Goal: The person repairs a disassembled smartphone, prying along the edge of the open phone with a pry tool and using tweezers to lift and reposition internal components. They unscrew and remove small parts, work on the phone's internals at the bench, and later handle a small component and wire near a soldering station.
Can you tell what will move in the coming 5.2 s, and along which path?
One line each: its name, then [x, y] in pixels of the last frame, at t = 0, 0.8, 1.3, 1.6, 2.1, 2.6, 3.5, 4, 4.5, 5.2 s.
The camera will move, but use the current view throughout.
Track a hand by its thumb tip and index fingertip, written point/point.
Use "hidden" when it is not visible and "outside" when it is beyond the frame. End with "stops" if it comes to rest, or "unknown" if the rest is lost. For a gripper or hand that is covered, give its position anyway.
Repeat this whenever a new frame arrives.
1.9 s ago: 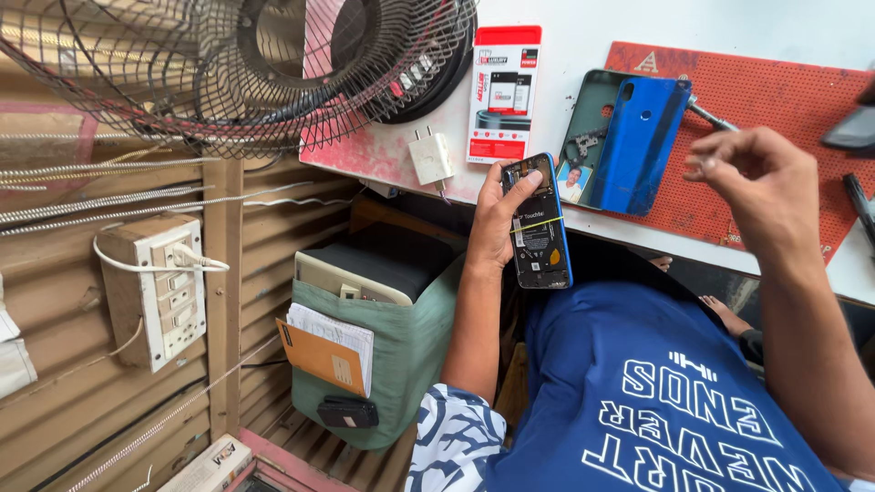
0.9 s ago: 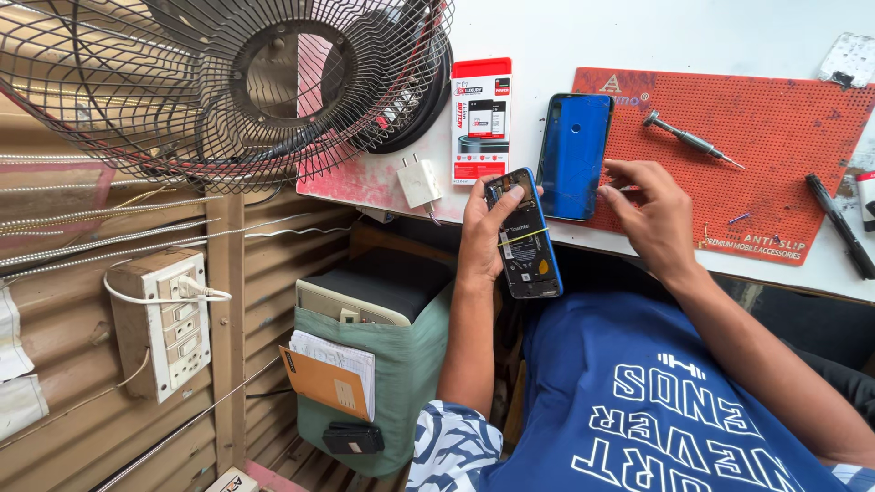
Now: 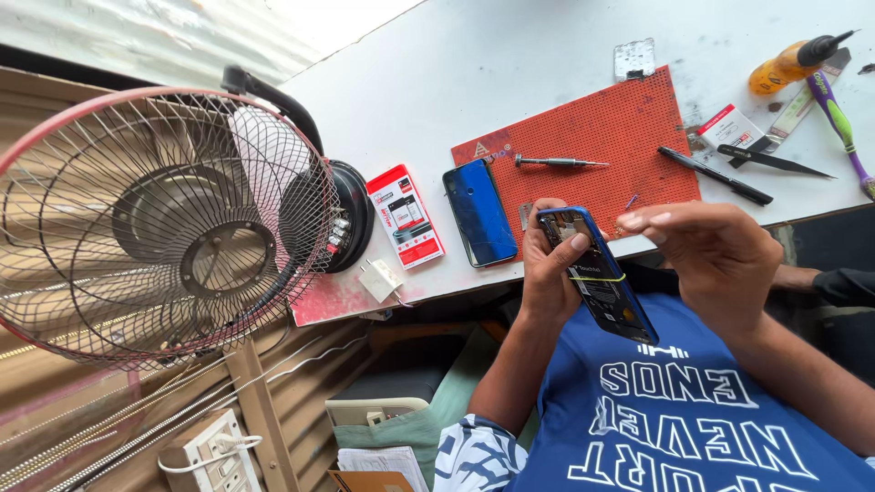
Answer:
open smartphone with yellow rubber band: [597, 276] [607, 261] [580, 254] [543, 254] [501, 271] [484, 268] [462, 259] [486, 257] [607, 220] [616, 300]
phone motherboard: [567, 232] [581, 223] [557, 223] [521, 227] [478, 247] [467, 245] [440, 235] [500, 210] [580, 178] [596, 257]
small SIM card tray: hidden hidden hidden hidden hidden hidden [487, 200] [477, 218] stops
left hand: [582, 238]/[565, 210] [601, 227]/[570, 204] [580, 224]/[548, 207] [539, 225]/[512, 216] [490, 243]/[469, 238] [479, 236]/[456, 236] [452, 227]/[435, 226] [431, 234]/[449, 215] [558, 181]/[556, 165] [594, 254]/[597, 227]
right hand: [655, 231]/[662, 217] [647, 225]/[651, 222] [617, 214]/[620, 212] [573, 210]/[572, 200] [519, 216]/[506, 204] [487, 222]/[479, 214] [487, 193]/[470, 188] [529, 270]/[510, 271] [658, 234]/[595, 256] [794, 163]/[794, 139]

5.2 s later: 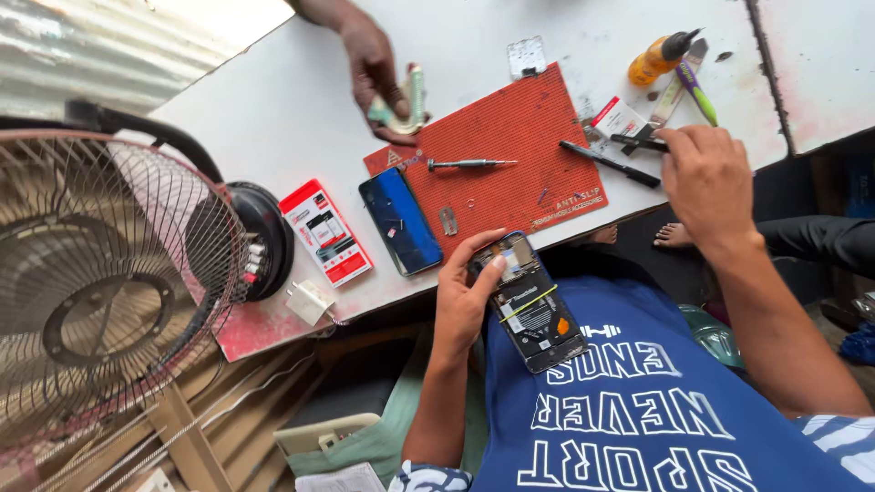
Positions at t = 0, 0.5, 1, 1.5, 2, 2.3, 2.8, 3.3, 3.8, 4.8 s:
open smartphone with yellow rubber band: [528, 302] [567, 302] [595, 301] [595, 295] [598, 294] [597, 294] [596, 293] [608, 297] [607, 296] [604, 289]
black tweezers: [643, 142] [686, 275] [683, 290] [670, 306] [676, 302] [682, 299] [708, 294] [714, 244] [709, 264] [720, 229]
phone motherboard: [506, 262] [558, 259] [586, 255] [582, 250] [583, 250] [584, 251] [586, 252] [604, 257] [603, 254] [600, 247]
left hand: [503, 260]/[503, 233] [545, 256]/[553, 228] [574, 253]/[583, 225] [559, 250]/[576, 220] [542, 234]/[577, 217] [546, 232]/[580, 221] [555, 235]/[586, 223] [572, 242]/[601, 224] [571, 231]/[605, 223] [568, 219]/[602, 218]
right hand: [667, 155]/[664, 133] [637, 278]/[672, 251] [640, 285]/[670, 269] [634, 295]/[672, 286] [642, 296]/[678, 287] [645, 294]/[684, 281] [666, 281]/[707, 267] [664, 245]/[711, 226] [656, 252]/[696, 239] [672, 234]/[703, 210]

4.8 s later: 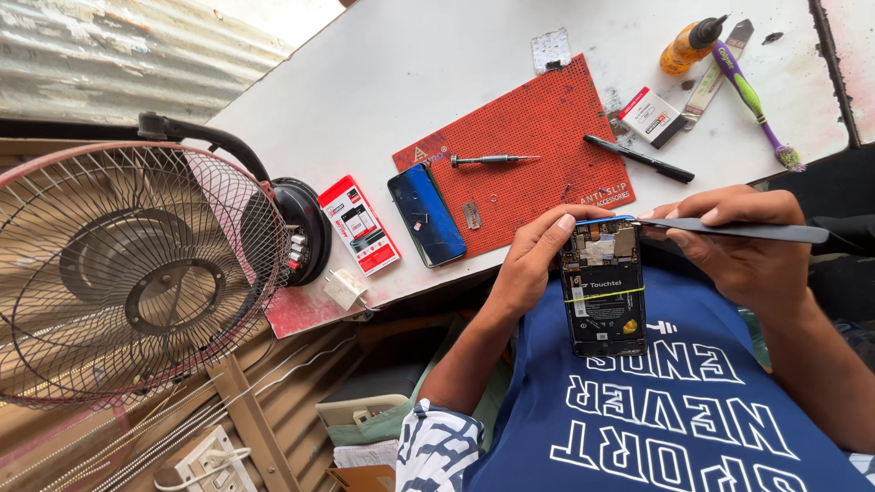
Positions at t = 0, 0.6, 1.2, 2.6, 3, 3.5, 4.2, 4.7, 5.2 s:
open smartphone with yellow rubber band: [603, 288] [607, 281] [606, 284] [605, 293] [611, 275] [636, 248] [640, 252] [647, 254] [650, 242]
black tweezers: [734, 230] [672, 290] [650, 298] [610, 321] [602, 316] [650, 319] [693, 331] [681, 325] [655, 325]
phone motherboard: [600, 246] [603, 237] [604, 240] [599, 251] [597, 238] [597, 220] [602, 226] [607, 231] [598, 222]
left hand: [567, 218]/[605, 216] [566, 235]/[604, 205] [559, 244]/[603, 211] [555, 248]/[594, 219] [549, 242]/[578, 209] [558, 244]/[569, 199] [565, 256]/[574, 207] [570, 263]/[579, 216] [564, 260]/[565, 207]
right hand: [679, 234]/[710, 209] [623, 287]/[646, 265] [603, 294]/[622, 277] [591, 332]/[580, 307] [596, 326]/[584, 300] [624, 308]/[614, 288] [645, 317]/[636, 296] [637, 313]/[630, 293] [616, 324]/[614, 300]

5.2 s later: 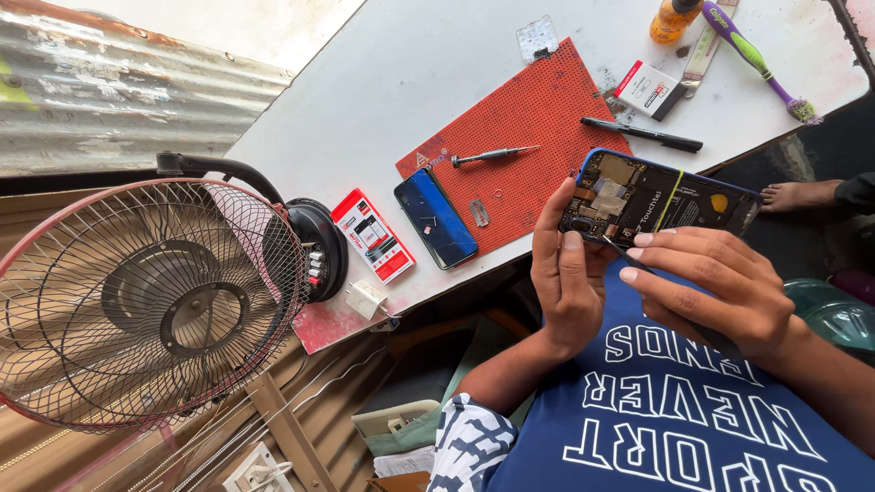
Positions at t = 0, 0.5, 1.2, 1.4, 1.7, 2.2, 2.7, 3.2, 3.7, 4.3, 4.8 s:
open smartphone with yellow rubber band: [660, 208] [667, 207] [667, 201] [665, 201] [665, 200] [665, 197] [663, 198] [665, 199] [655, 205] [630, 251] [624, 274]
black tweezers: [673, 292] [668, 298] [664, 291] [662, 289] [665, 292] [656, 281] [687, 291] [679, 285] [668, 285] [739, 249] [721, 272]
phone motherboard: [603, 194] [600, 194] [599, 188] [598, 188] [598, 188] [598, 184] [603, 184] [609, 181] [607, 180] [600, 210] [602, 219]
left hand: [571, 237]/[567, 183] [568, 238]/[561, 182] [568, 231]/[559, 177] [568, 231]/[559, 178] [568, 230]/[559, 177] [566, 227]/[557, 174] [572, 229]/[565, 174] [576, 221]/[572, 169] [569, 208]/[577, 162] [551, 221]/[573, 183] [547, 218]/[580, 186]
right hand: [633, 297]/[625, 271] [632, 301]/[622, 276] [630, 294]/[621, 273] [629, 296]/[623, 274] [632, 290]/[625, 267] [626, 294]/[614, 265] [652, 290]/[642, 264] [639, 288]/[632, 260] [630, 273]/[623, 254] [688, 239]/[686, 217] [683, 270]/[675, 248]

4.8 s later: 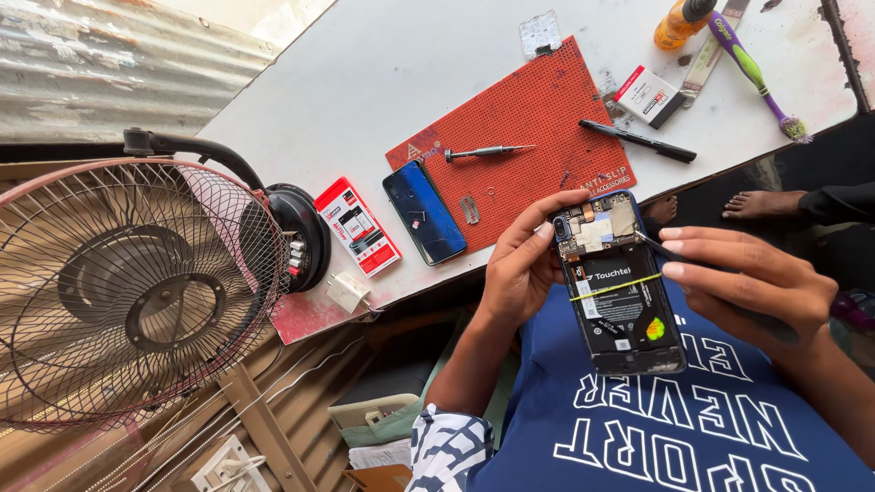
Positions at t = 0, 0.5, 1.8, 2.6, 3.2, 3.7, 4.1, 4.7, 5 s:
open smartphone with yellow rubber band: [618, 283] [612, 301] [621, 302] [621, 303] [617, 301] [596, 303] [584, 302] [578, 300] [558, 302]
black tweezers: [714, 287] [735, 286] [644, 309] [660, 279] [680, 257] [699, 208] [648, 223] [649, 127] [555, 146]
phone motherboard: [599, 227] [602, 255] [613, 254] [603, 264] [620, 265] [661, 218] [612, 225] [614, 138] [549, 147]
left hand: [545, 223]/[578, 192] [555, 277]/[589, 223] [583, 285]/[607, 222] [593, 285]/[610, 222] [577, 283]/[605, 220] [556, 281]/[579, 220] [556, 255]/[571, 229] [550, 259]/[564, 226] [518, 266]/[531, 228]
right hand: [677, 282]/[672, 261] [694, 280]/[690, 273] [630, 306]/[619, 301] [622, 305]/[628, 277] [625, 297]/[656, 256] [637, 250]/[685, 187] [594, 266]/[615, 205] [593, 172]/[616, 126] [541, 171]/[540, 143]

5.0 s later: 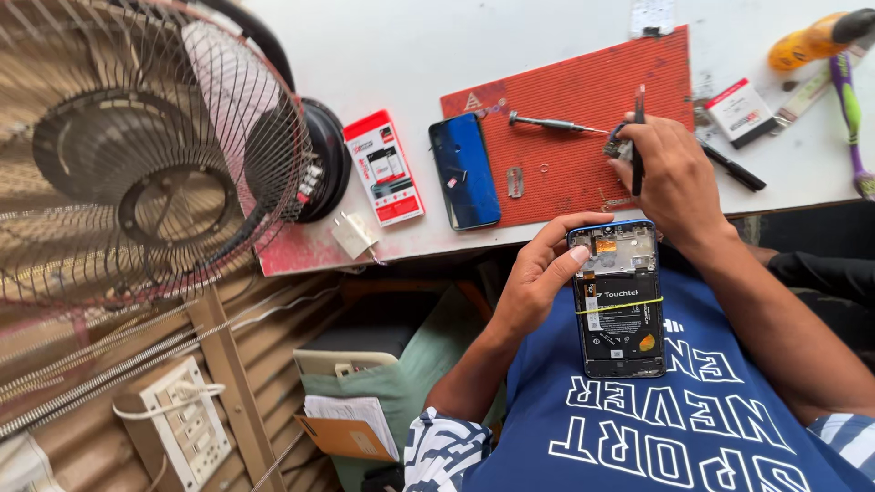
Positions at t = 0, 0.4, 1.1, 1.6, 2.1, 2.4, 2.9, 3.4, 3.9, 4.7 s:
open smartphone with yellow rubber band: [617, 299] [604, 295] [628, 277] [697, 294] [733, 257] [741, 255] [735, 256] [720, 284] [728, 276] [716, 269]
black tweezers: [638, 142] [591, 169] [818, 242] [799, 345] [802, 333] [807, 337] [808, 342] [781, 354] [781, 345] [742, 336]
phone motherboard: [618, 142] [574, 170] [585, 170] stops
left hand: [584, 253]/[605, 219] [565, 241]/[583, 220] [565, 209]/[635, 197] [650, 207]/[727, 215] [658, 216]/[726, 185] [667, 218]/[730, 181] [663, 216]/[731, 186] [667, 205]/[739, 204] [670, 204]/[741, 203] [649, 203]/[715, 193]
right hand: [612, 164]/[626, 134] [576, 189]/[576, 163] [811, 255]/[788, 234] [702, 330]/[732, 298] [718, 309]/[758, 283] [717, 308]/[759, 284] [714, 312]/[755, 289] [712, 324]/[727, 296] [711, 318]/[729, 285] [695, 312]/[706, 282]

